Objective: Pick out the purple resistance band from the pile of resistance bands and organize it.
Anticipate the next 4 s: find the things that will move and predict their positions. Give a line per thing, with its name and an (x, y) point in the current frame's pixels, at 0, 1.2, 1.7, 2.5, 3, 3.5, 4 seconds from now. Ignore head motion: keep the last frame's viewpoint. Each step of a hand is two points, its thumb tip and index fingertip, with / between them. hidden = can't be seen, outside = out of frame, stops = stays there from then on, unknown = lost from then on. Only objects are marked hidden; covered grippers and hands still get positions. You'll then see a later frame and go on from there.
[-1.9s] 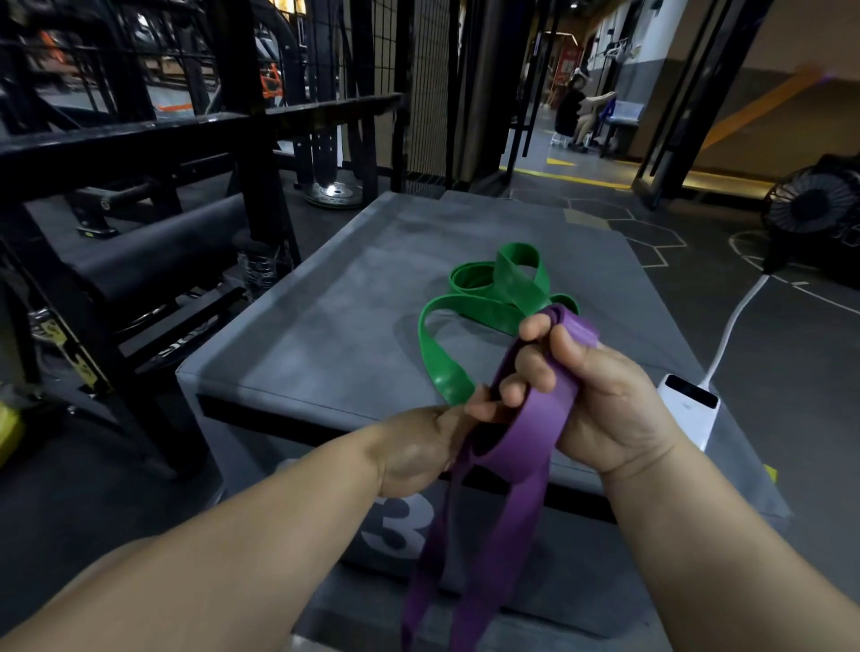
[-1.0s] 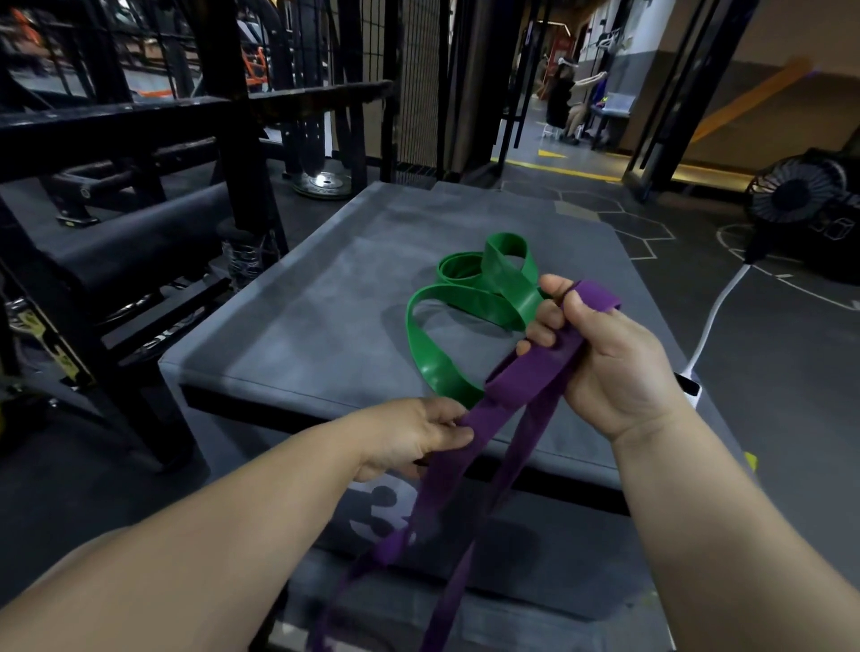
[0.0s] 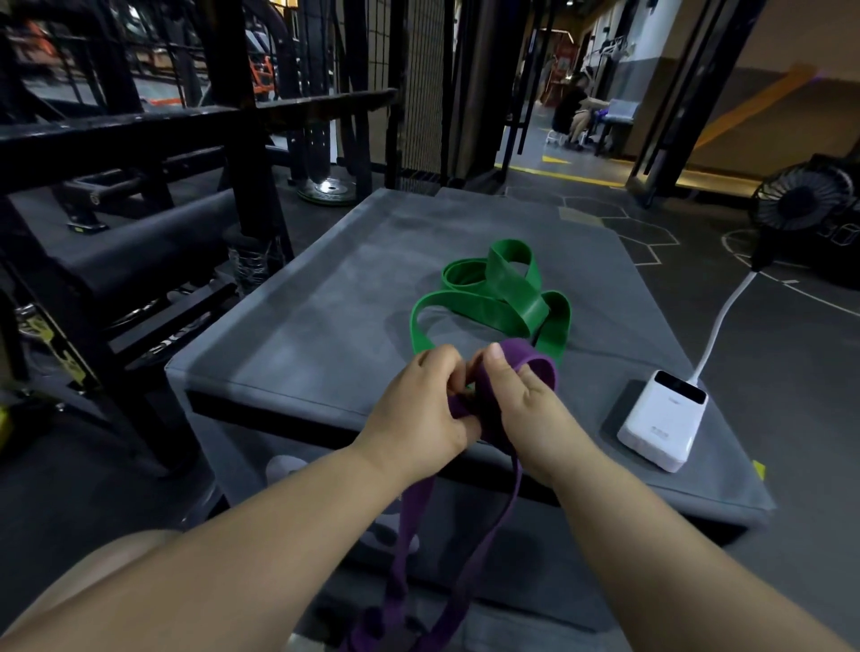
purple resistance band: (492, 410) (490, 427) (485, 433) (487, 500) (502, 471) (546, 401) (563, 373)
left hand: (480, 416)/(458, 385) (492, 395)/(474, 379) (488, 437)/(455, 402) (491, 387)/(503, 376) (480, 359)/(502, 386) (492, 437)/(479, 380) (477, 427)/(492, 427)
right hand: (477, 343)/(457, 380) (468, 366)/(465, 411) (463, 487)/(482, 480) (493, 384)/(481, 406) (498, 403)/(444, 356) (559, 285)/(522, 271) (619, 270)/(573, 237)

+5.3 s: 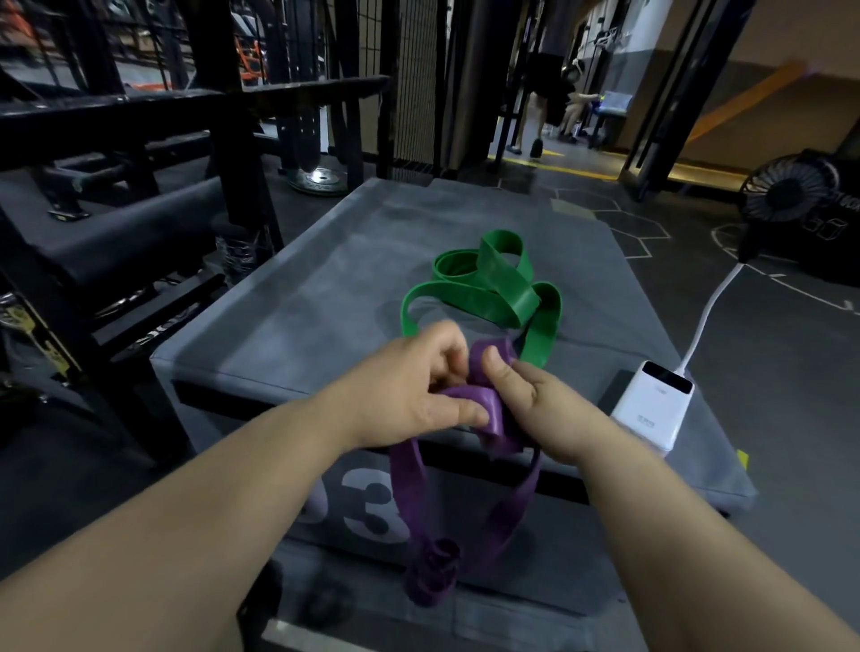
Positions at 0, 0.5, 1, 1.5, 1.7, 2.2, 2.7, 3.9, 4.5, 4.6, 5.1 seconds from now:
purple resistance band: (486, 419) (463, 449) (425, 510) (476, 476) (471, 464) (469, 447) (544, 378) (541, 394) (433, 453) (435, 455) (459, 459)
left hand: (489, 413)/(473, 382) (459, 428)/(446, 407) (449, 388)/(452, 387) (479, 363)/(501, 377) (487, 355)/(499, 385) (465, 333)/(469, 354) (497, 400)/(488, 386) (493, 393)/(499, 404) (463, 351)/(440, 368) (473, 364)/(444, 373) (448, 391)/(448, 365)
right hand: (480, 355)/(463, 397) (429, 483)/(438, 495) (458, 426)/(462, 456) (499, 364)/(495, 391) (505, 356)/(483, 389) (495, 359)/(460, 358) (556, 288)/(515, 253) (508, 320)/(540, 268) (434, 426)/(442, 427) (436, 415)/(440, 428) (449, 407)/(471, 446)

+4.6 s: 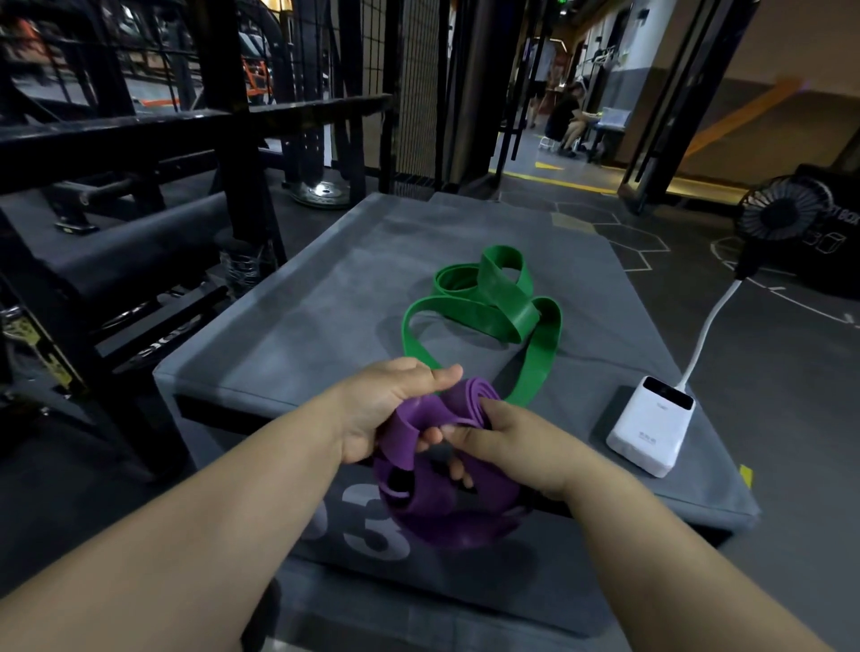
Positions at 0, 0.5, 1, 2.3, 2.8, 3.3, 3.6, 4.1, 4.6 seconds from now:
purple resistance band: (435, 473) (460, 477) (485, 468) (465, 469) (477, 453) (495, 427) (485, 443) (509, 436) (536, 378)
left hand: (473, 382)/(445, 390) (449, 408)/(449, 382) (466, 361)/(453, 379) (441, 345)/(436, 370) (441, 354)/(447, 362) (393, 320)/(393, 372) (448, 364)/(426, 408) (459, 354)/(489, 421) (495, 516)/(495, 437)
right hand: (437, 432)/(440, 446) (449, 424)/(472, 464) (478, 355)/(464, 418) (525, 388)/(485, 455) (531, 390)/(512, 447) (532, 425)/(509, 448) (568, 418)/(535, 413) (558, 358)/(504, 342) (575, 304)/(539, 288)

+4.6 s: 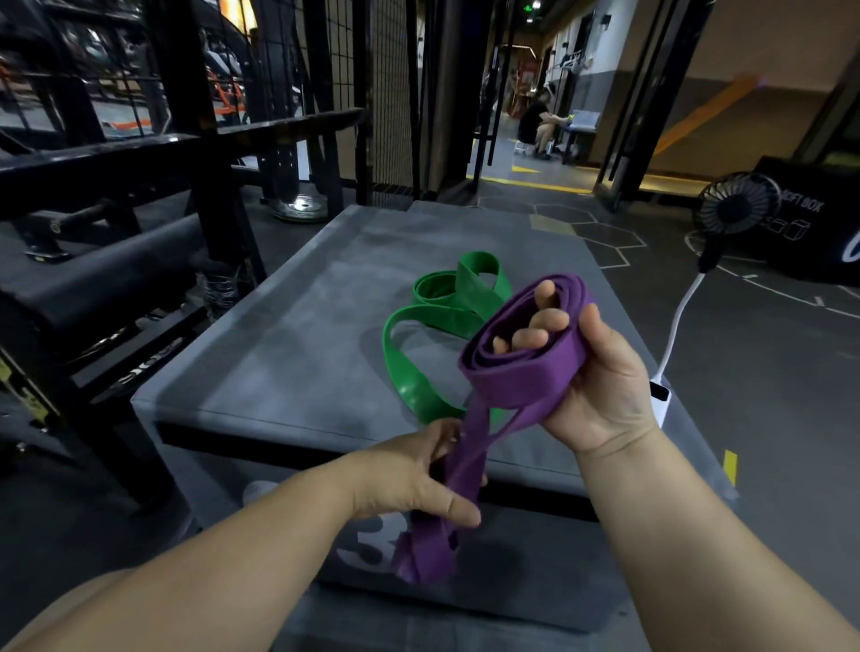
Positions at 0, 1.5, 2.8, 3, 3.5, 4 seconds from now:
purple resistance band: (511, 382) (519, 414) (489, 424) (489, 421) (497, 416) (545, 395)
left hand: (480, 520)/(478, 442) (416, 420)/(421, 404) (407, 406)/(415, 371) (402, 406)/(416, 390) (427, 432)/(416, 402) (334, 378)/(336, 389)
right hand: (541, 308)/(507, 295) (522, 372)/(512, 347) (463, 403)/(472, 395) (466, 396)/(477, 388) (488, 378)/(493, 368) (584, 332)/(588, 325)

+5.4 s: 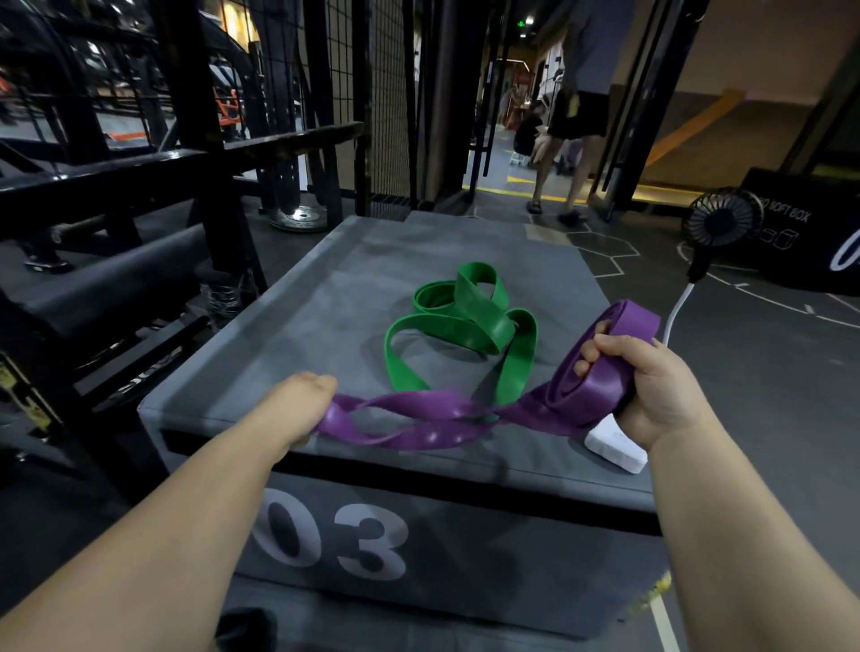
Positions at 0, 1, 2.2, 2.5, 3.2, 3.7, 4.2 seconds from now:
purple resistance band: (551, 401) (541, 409) (528, 407) (523, 411) (518, 399) (490, 431) (465, 432)
left hand: (323, 390)/(325, 403) (357, 363)/(343, 359) (337, 331)/(337, 351) (359, 366)/(368, 346) (378, 355)/(399, 342) (430, 369)/(435, 359) (443, 401)/(458, 394)
right hand: (590, 341)/(598, 335) (570, 353)/(575, 342) (553, 367)/(554, 353) (541, 378)/(540, 363) (542, 387)/(538, 371) (493, 419)/(487, 400) (454, 398)/(442, 394)

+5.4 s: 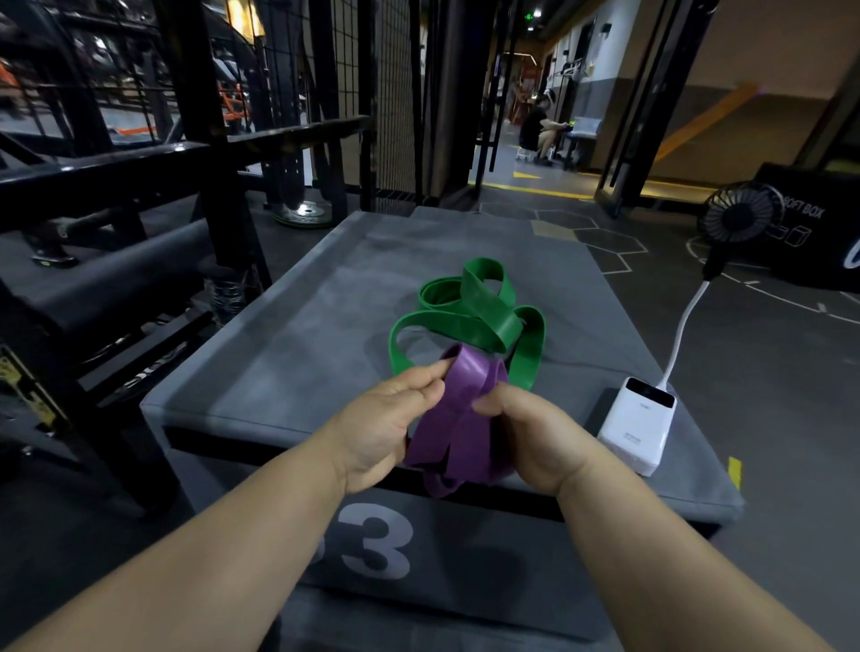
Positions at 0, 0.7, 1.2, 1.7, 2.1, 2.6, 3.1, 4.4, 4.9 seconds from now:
purple resistance band: (460, 422) (463, 421) (463, 424) (461, 417) (481, 414) (488, 410) (500, 418) (467, 415) (461, 448)
left hand: (445, 385)/(463, 363) (433, 376)/(427, 360) (450, 428)/(453, 370) (434, 391)/(439, 387) (454, 414)/(455, 401) (456, 395)/(453, 410) (471, 442)/(486, 435) (412, 394)/(426, 408) (421, 381)/(434, 375)
right hand: (466, 408)/(435, 396) (440, 403)/(444, 396) (455, 398)/(439, 397) (467, 395)/(446, 379) (482, 375)/(474, 374) (481, 357)/(485, 369) (495, 358)/(500, 363) (500, 365)/(471, 371) (472, 373)/(438, 406)

